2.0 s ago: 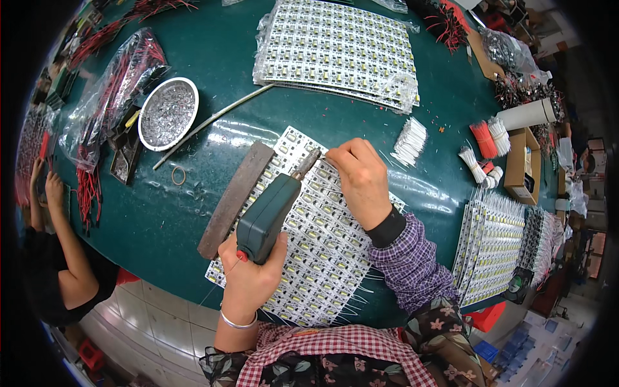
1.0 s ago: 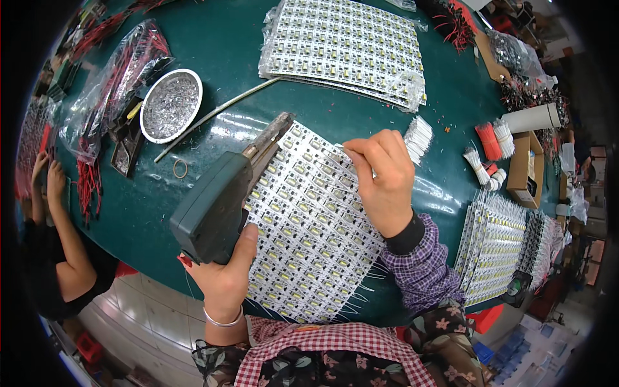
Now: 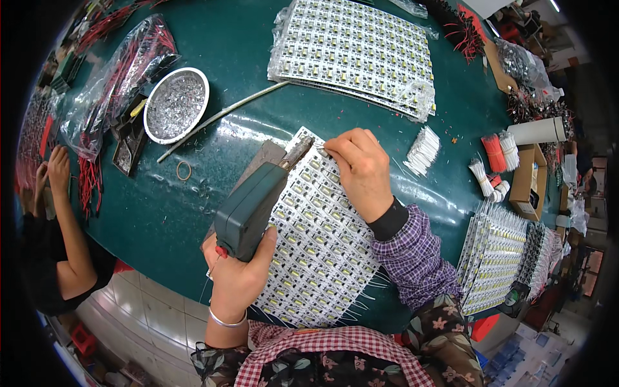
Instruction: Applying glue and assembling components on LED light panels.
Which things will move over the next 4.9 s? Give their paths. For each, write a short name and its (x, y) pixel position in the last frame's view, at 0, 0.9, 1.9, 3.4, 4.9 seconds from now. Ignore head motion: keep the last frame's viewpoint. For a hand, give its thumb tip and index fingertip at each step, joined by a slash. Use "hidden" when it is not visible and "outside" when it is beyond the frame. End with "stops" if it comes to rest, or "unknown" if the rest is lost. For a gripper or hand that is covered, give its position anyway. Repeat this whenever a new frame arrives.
dark green soldering gun: (253, 201) (247, 204) (257, 206) (250, 218) (241, 220)
left hand: (270, 232)/(262, 226) (267, 233)/(255, 217) (270, 232)/(262, 228) (266, 244)/(258, 234) (262, 247)/(251, 236)
right hand: (335, 150)/(332, 148) (336, 150)/(334, 147) (327, 160)/(327, 159) (320, 161)/(322, 157) (322, 161)/(321, 160)

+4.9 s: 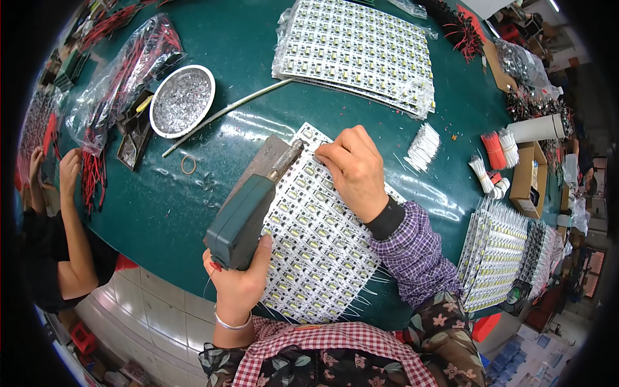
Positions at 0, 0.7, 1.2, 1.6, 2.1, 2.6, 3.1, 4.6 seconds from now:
dark green soldering gun: (245, 213) (246, 216) (251, 217) (241, 219) (237, 223) (246, 225) (232, 228) (223, 214)
left hand: (266, 240)/(254, 229) (267, 243)/(256, 231) (268, 242)/(260, 234) (263, 245)/(254, 235) (261, 249)/(251, 237) (265, 250)/(256, 240) (254, 253)/(240, 238) (250, 238)/(236, 220)
right hand: (324, 156)/(324, 155) (320, 162)/(320, 160) (321, 163)/(322, 163) (321, 163)/(323, 163) (317, 165)/(321, 165) (315, 166)/(317, 165) (312, 168)/(316, 166) (409, 173)/(415, 167)

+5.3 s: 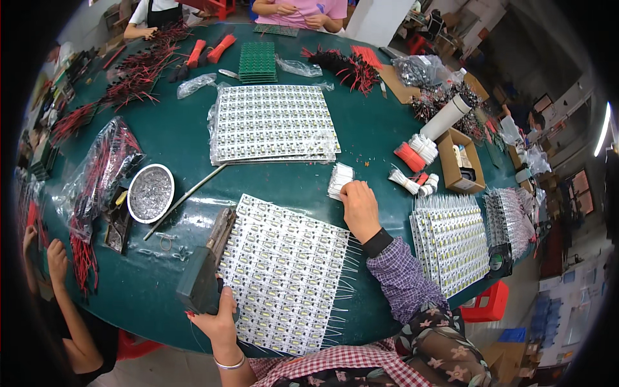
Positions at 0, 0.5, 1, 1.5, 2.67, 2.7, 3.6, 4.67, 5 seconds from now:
dark green soldering gun: (203, 271) (203, 276) (215, 275) (218, 272) (218, 271) (219, 270) (214, 273) (201, 286) (209, 291)
small bunch of short white wires: hidden (322, 196) (315, 197) hidden hidden hidden hidden (249, 225) (250, 232)
left hand: (226, 288)/(208, 274) (229, 291)/(217, 282) (243, 293)/(223, 287) (244, 293)/(230, 287) (239, 288)/(231, 284) (240, 289)/(231, 284) (236, 289)/(230, 288) (226, 304)/(216, 297) (232, 306)/(223, 300)
right hand: (342, 194)/(345, 193) (329, 196)/(329, 196) (326, 194)/(326, 195) (324, 195)/(325, 195) (321, 196)/(323, 194) (321, 196)/(323, 194) (322, 202)/(324, 204) (259, 230)/(257, 227) (261, 236)/(255, 232)

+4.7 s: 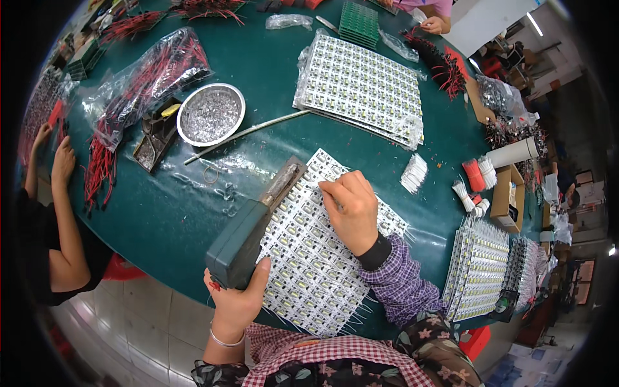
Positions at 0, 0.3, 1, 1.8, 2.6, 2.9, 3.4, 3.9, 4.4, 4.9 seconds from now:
dark green soldering gun: (242, 235) (248, 243) (262, 237) (250, 243) (251, 248) (257, 246) (244, 253) (249, 253) (252, 251) (243, 254)
small bunch of short white wires: (317, 184) (313, 191) (314, 192) (316, 191) (312, 195) (312, 194) (311, 195) (308, 198) stops
left hand: (266, 263)/(256, 252) (270, 267)/(261, 257) (276, 259)/(269, 253) (264, 268)/(253, 246) (271, 270)/(262, 262) (275, 267)/(265, 263) (263, 276)/(250, 260) (270, 274)/(259, 266) (271, 274)/(263, 267) (261, 276)/(250, 261)
right hand: (325, 192)/(325, 189) (323, 200)/(320, 194) (324, 201)/(321, 194) (329, 201)/(325, 196) (329, 206)/(322, 199) (329, 205)/(322, 198) (325, 203)/(320, 196) (323, 210)/(318, 202) (320, 211)/(317, 204) (319, 211)/(318, 207)

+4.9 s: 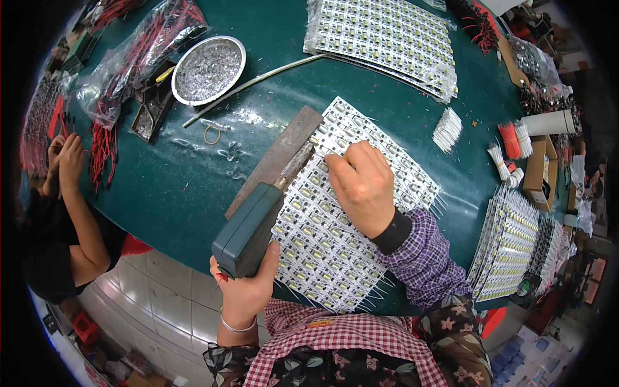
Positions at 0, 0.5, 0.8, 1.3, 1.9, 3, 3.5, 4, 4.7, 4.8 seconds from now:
dark green soldering gun: (251, 222) (258, 217) (250, 220) (244, 225) (251, 227) (243, 233) (249, 232) (245, 234) (251, 232) (251, 232)
small bunch of short white wires: (323, 156) (323, 156) (323, 156) (326, 157) (319, 162) (317, 165) stops
left hand: (271, 246)/(258, 229) (280, 243)/(270, 234) (273, 245)/(261, 231) (271, 247)/(257, 233) (275, 251)/(265, 243) (269, 256)/(254, 241) (271, 256)/(259, 245) (264, 256)/(253, 240) (269, 255)/(259, 244) (274, 257)/(264, 249)
right hand: (338, 170)/(336, 165) (335, 168)/(332, 161) (335, 171)/(336, 168) (340, 170)/(337, 162) (338, 172)/(331, 165) (330, 174)/(326, 170) (329, 179)/(327, 175) (327, 175)/(324, 172) stops

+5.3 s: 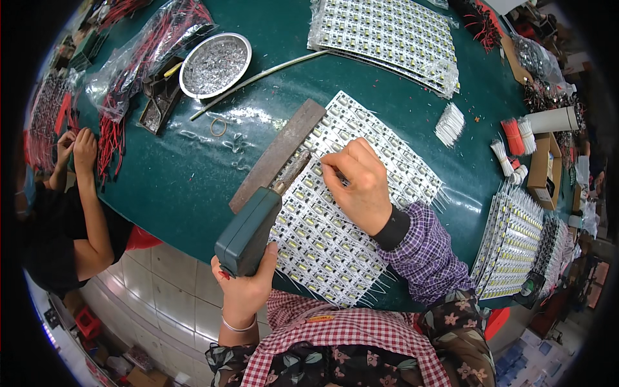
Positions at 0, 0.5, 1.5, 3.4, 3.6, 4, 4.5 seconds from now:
dark green soldering gun: (251, 224) (252, 224) (134, 215) hidden hidden (184, 230) (205, 242)
left hand: (269, 245)/(259, 235) (271, 246)/(263, 239) (173, 234)/(144, 211) unknown
right hand: (330, 166)/(328, 161) (330, 165)/(328, 160) (343, 173)/(344, 169) (379, 149)/(380, 143) (440, 140)/(443, 138) (439, 141)/(444, 139) (346, 173)/(347, 169)

